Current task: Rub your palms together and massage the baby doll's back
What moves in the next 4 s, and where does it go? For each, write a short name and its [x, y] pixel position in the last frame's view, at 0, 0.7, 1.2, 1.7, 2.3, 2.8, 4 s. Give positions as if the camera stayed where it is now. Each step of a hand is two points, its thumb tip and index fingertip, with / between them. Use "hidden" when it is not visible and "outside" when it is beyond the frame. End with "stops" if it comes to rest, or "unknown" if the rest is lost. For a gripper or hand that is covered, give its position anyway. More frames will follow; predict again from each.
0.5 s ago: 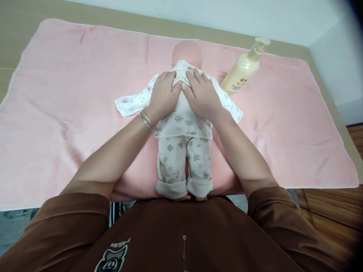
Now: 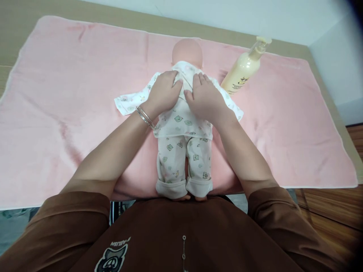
left hand: [179, 82]/[181, 86] [184, 77]/[180, 75] stops
right hand: [186, 90]/[195, 77] [186, 80]/[195, 78] [190, 85]/[191, 70] [190, 88]/[190, 71] [184, 90]/[185, 66] [235, 74]/[221, 49] [249, 55]/[248, 38]

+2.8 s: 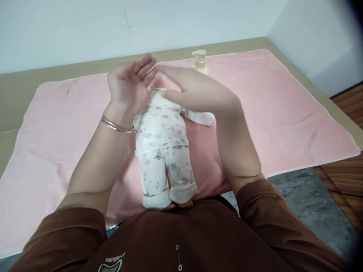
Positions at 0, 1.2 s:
left hand: [140, 61]/[150, 59] [146, 41]/[179, 55]
right hand: [167, 92]/[153, 76] [191, 67]/[188, 55]

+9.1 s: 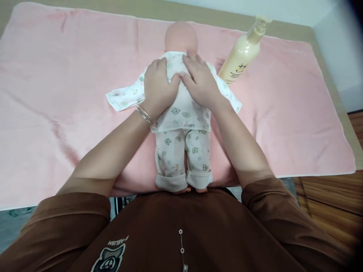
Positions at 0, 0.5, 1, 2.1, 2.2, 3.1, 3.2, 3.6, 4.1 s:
left hand: [181, 77]/[177, 65] [177, 73]/[176, 75] [171, 70]/[175, 76] [170, 68]/[173, 65] [170, 68]/[171, 64] [190, 83]/[187, 80] [182, 80]/[186, 77] [170, 69]/[174, 67] [173, 72]/[174, 63]
right hand: [184, 73]/[179, 58] [183, 79]/[176, 66] [175, 86]/[178, 65] [183, 80]/[188, 63] [184, 77]/[185, 69] [185, 61]/[190, 69] [187, 61]/[191, 69] [182, 76]/[186, 59] [183, 82]/[184, 61]

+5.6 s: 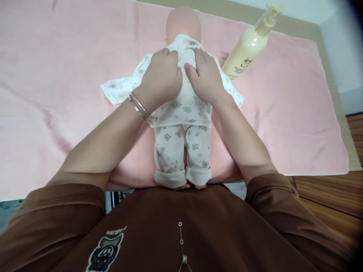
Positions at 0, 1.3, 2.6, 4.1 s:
left hand: [174, 68]/[179, 71] [171, 64]/[173, 68] [177, 69]/[177, 49] [174, 63]/[177, 68]
right hand: [189, 66]/[189, 50] [178, 81]/[178, 58] [191, 62]/[190, 49] [187, 76]/[188, 64]

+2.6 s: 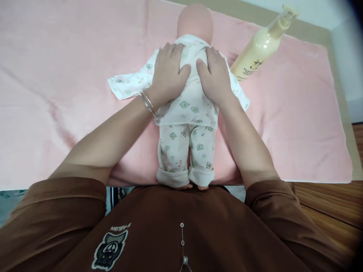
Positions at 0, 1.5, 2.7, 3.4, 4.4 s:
baby doll in white patterned pajamas: [189, 104] [186, 107] stops
left hand: [185, 67]/[186, 47] [183, 60]/[185, 65] [183, 67]/[186, 65] [184, 64]/[181, 55] [183, 62]/[183, 58]
right hand: [200, 61]/[200, 47] [195, 75]/[197, 63] [198, 67]/[197, 63] [194, 59]/[200, 62] [196, 66]/[197, 43]

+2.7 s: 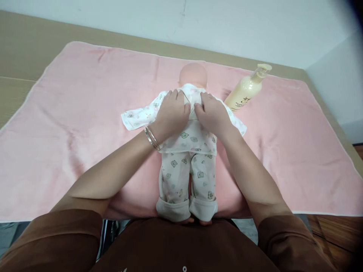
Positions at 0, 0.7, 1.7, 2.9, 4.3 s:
left hand: [185, 105]/[188, 102] [186, 101]/[183, 94] [185, 100]/[185, 97] [220, 57]/[225, 66] [110, 25]/[157, 55]
right hand: [198, 104]/[197, 100] [194, 98]/[199, 99] [196, 104]/[196, 88] [249, 70]/[260, 41] [254, 78]/[251, 62]

